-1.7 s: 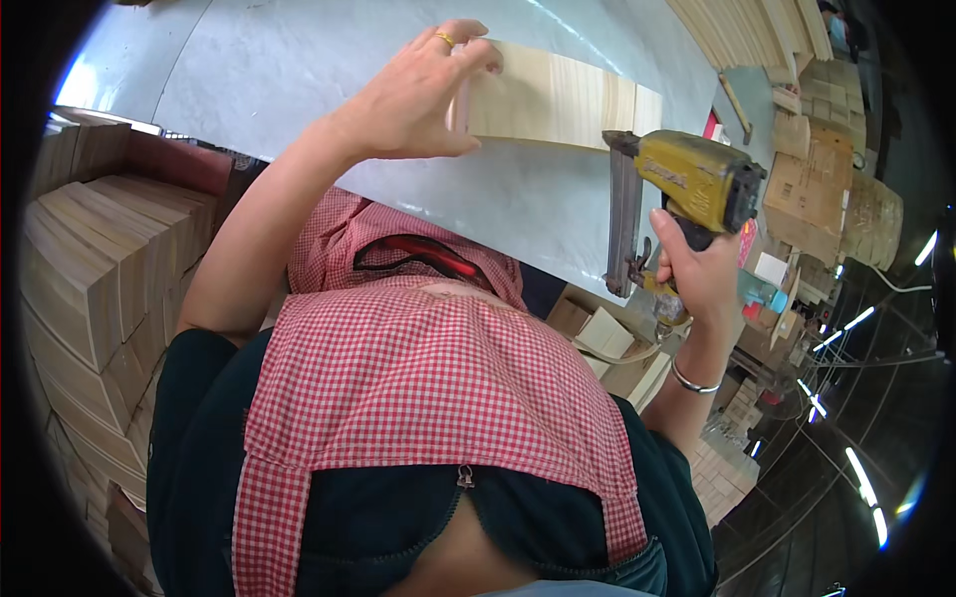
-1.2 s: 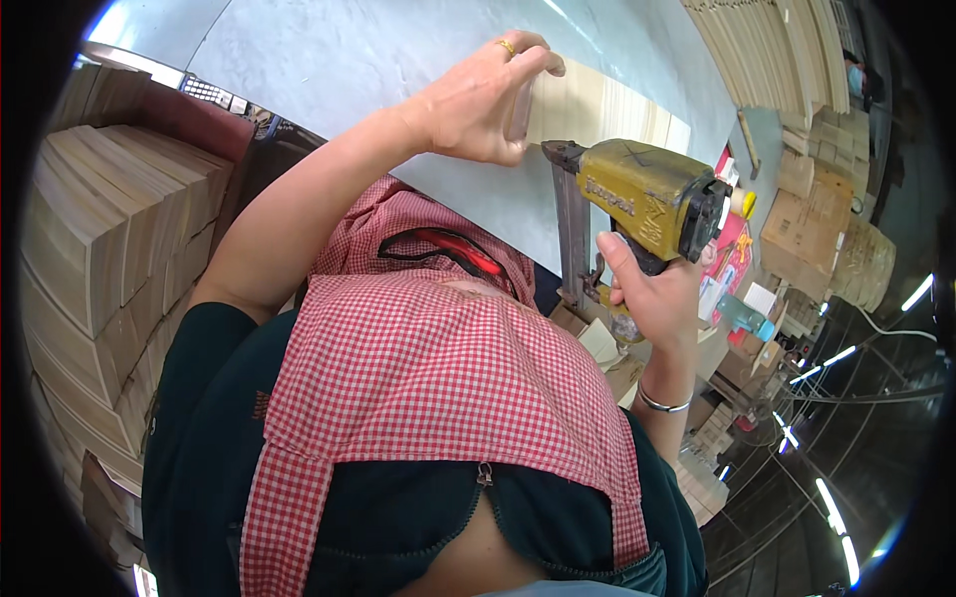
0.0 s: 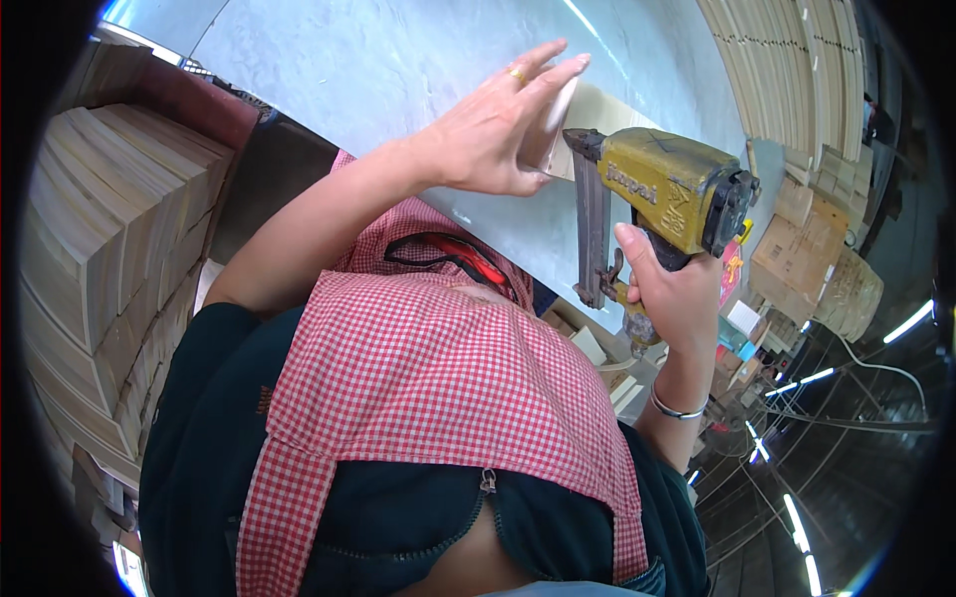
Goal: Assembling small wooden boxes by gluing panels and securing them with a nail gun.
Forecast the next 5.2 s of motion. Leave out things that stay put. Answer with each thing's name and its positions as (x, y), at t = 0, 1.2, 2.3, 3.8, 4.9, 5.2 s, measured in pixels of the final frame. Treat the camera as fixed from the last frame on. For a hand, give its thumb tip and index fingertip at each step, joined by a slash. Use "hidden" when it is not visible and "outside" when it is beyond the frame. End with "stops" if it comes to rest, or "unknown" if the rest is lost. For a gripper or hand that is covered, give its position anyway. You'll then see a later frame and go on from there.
small wooden box: (595, 119) (591, 138) (588, 146) outside (131, 476) hidden
yellow nail gun: (657, 197) (702, 117) (729, 184) hidden hidden hidden
left hand: (535, 165)/(583, 65) (545, 161)/(532, 76) (597, 178)/(611, 141) (321, 87)/(331, 44) (147, 432)/(139, 427) (220, 518)/(206, 514)
right hand: (625, 226)/(639, 220) (681, 160)/(688, 154) (701, 202)/(700, 201) (695, 290)/(697, 285) (643, 151)/(659, 144) (633, 139)/(657, 128)

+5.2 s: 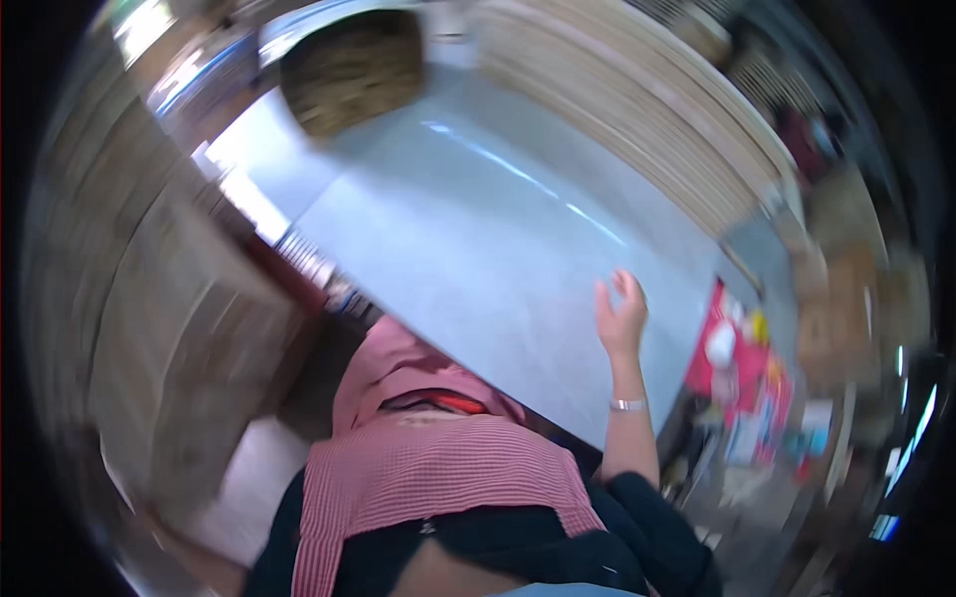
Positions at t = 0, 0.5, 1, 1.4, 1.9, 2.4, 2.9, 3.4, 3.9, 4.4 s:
pinkish grooved wooden strip: hidden (666, 102) (666, 102) (657, 94) (667, 101) (597, 241) (571, 304) (571, 295) (578, 251) (556, 304)
left hand: (189, 577)/(177, 564) (177, 231)/(183, 249) (263, 219)/(264, 244) (340, 195)/(339, 203) (593, 81)/(579, 109) (557, 189)/(555, 196) (532, 316)/(527, 309) (449, 215)/(479, 199) (447, 180)/(470, 164) (432, 223)/(457, 197)
right hand: (602, 287)/(620, 272) (773, 242)/(768, 252) (770, 206)/(766, 221) (771, 204)/(768, 216) (791, 233)/(781, 241) (701, 368)/(704, 371) (696, 448)/(716, 446) (650, 381)/(660, 356) (659, 343)/(667, 320) (642, 383)/(656, 357)

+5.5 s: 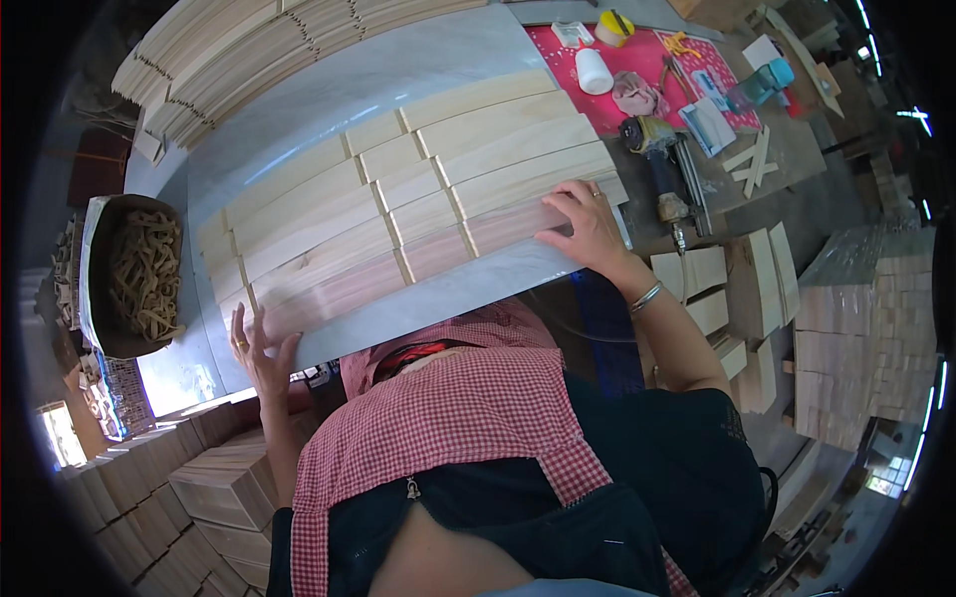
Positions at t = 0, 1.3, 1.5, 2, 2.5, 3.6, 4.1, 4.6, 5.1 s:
yellow nail gun: (659, 157) (659, 157) (659, 157) (659, 157) (659, 157) (659, 157) (659, 157) (651, 139) (671, 143)
left hand: (297, 339)/(262, 308) (233, 284)/(216, 285) (231, 283)/(215, 286) (224, 254)/(208, 258) (219, 243)/(200, 249) (221, 229)/(206, 234) (221, 229)/(208, 235) (262, 211)/(237, 195) (427, 287)/(402, 214)
right hand: (546, 231)/(548, 201) (596, 147)/(600, 146) (596, 146)/(601, 146) (576, 116)/(582, 119) (574, 108)/(583, 108) (554, 101)/(569, 98) (553, 100)/(569, 99) (634, 159)/(652, 139) (606, 159)/(614, 145)

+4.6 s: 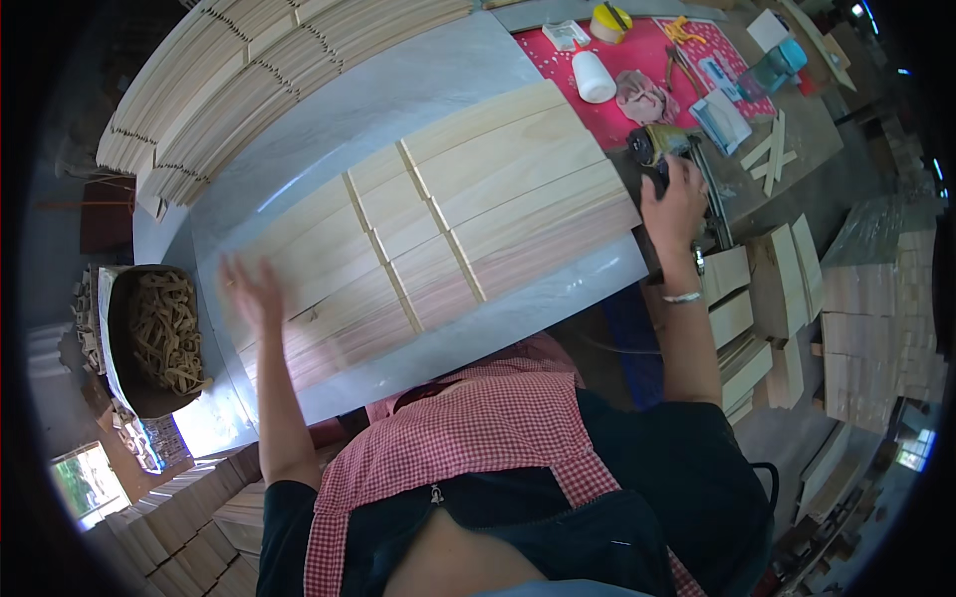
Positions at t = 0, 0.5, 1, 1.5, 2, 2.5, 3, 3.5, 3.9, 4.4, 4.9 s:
yellow nail gun: (665, 155) (687, 155) (687, 155) (687, 155) (687, 155) (687, 155) (687, 155) (687, 155) (687, 155) (687, 155) (706, 145)
left hand: (273, 260)/(245, 247) (443, 329)/(410, 258) unknown
right hand: (648, 174)/(666, 151) (619, 177)/(626, 160) (603, 180)/(610, 164) (583, 149)/(587, 132) (584, 151)/(584, 133) (629, 174)/(627, 161) (619, 195)/(618, 182) (616, 195)/(615, 182) (619, 195)/(616, 181) (662, 195)/(667, 177) (689, 169)/(705, 155)

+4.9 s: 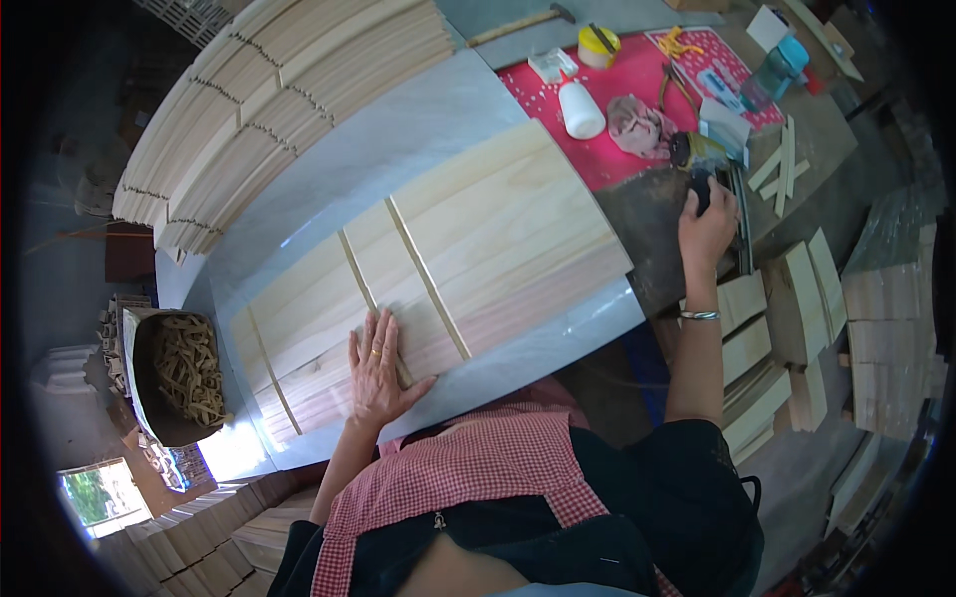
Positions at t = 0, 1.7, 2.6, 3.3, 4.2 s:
white glue bottle with red nozzle: (580, 109) (595, 125) (651, 196) (691, 275) (645, 191)
right hand: (689, 196)/(704, 178) (606, 113)/(615, 124) (662, 184)/(669, 188) (705, 263)/(709, 264) (654, 180)/(663, 185)

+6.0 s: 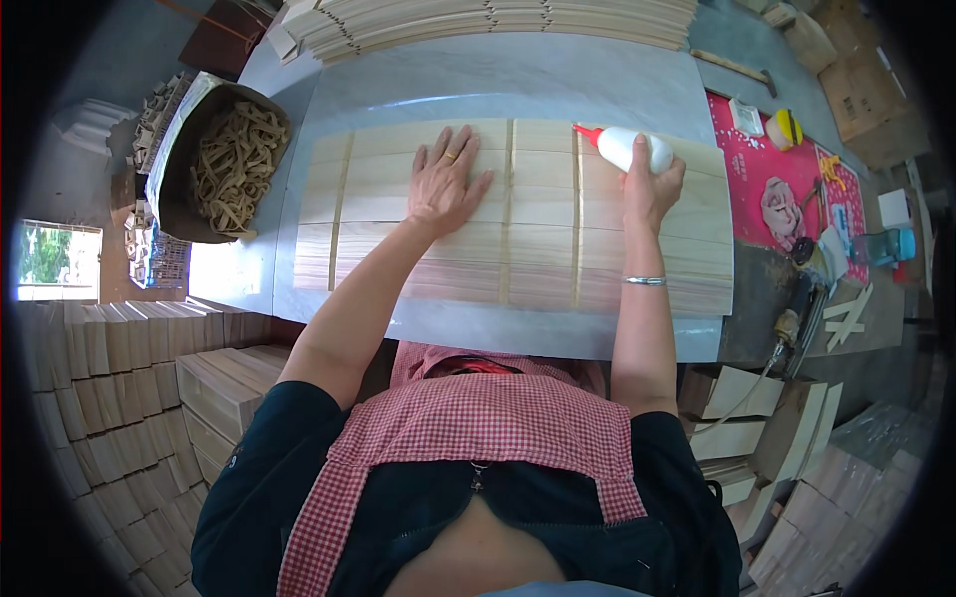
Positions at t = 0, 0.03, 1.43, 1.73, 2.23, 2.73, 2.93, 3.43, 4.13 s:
white glue bottle with red nozzle: (627, 149) (629, 151) (597, 160) (571, 135) (576, 238) (575, 314) (578, 307) (416, 134) (398, 164)
left hand: (487, 177)/(471, 139) (487, 176)/(472, 139) (466, 175)/(447, 139) (465, 176)/(447, 141) (476, 219)/(455, 161) (467, 293)/(458, 224) (463, 279)/(456, 215) (339, 169)/(336, 143) (338, 174)/(338, 152)
right hand: (640, 138)/(655, 154) (641, 140)/(657, 156) (606, 153)/(625, 160) (577, 126)/(600, 136) (585, 229)/(606, 231) (584, 307)/(604, 299) (590, 296)/(598, 288) (414, 125)/(443, 123) (393, 157)/(423, 150)

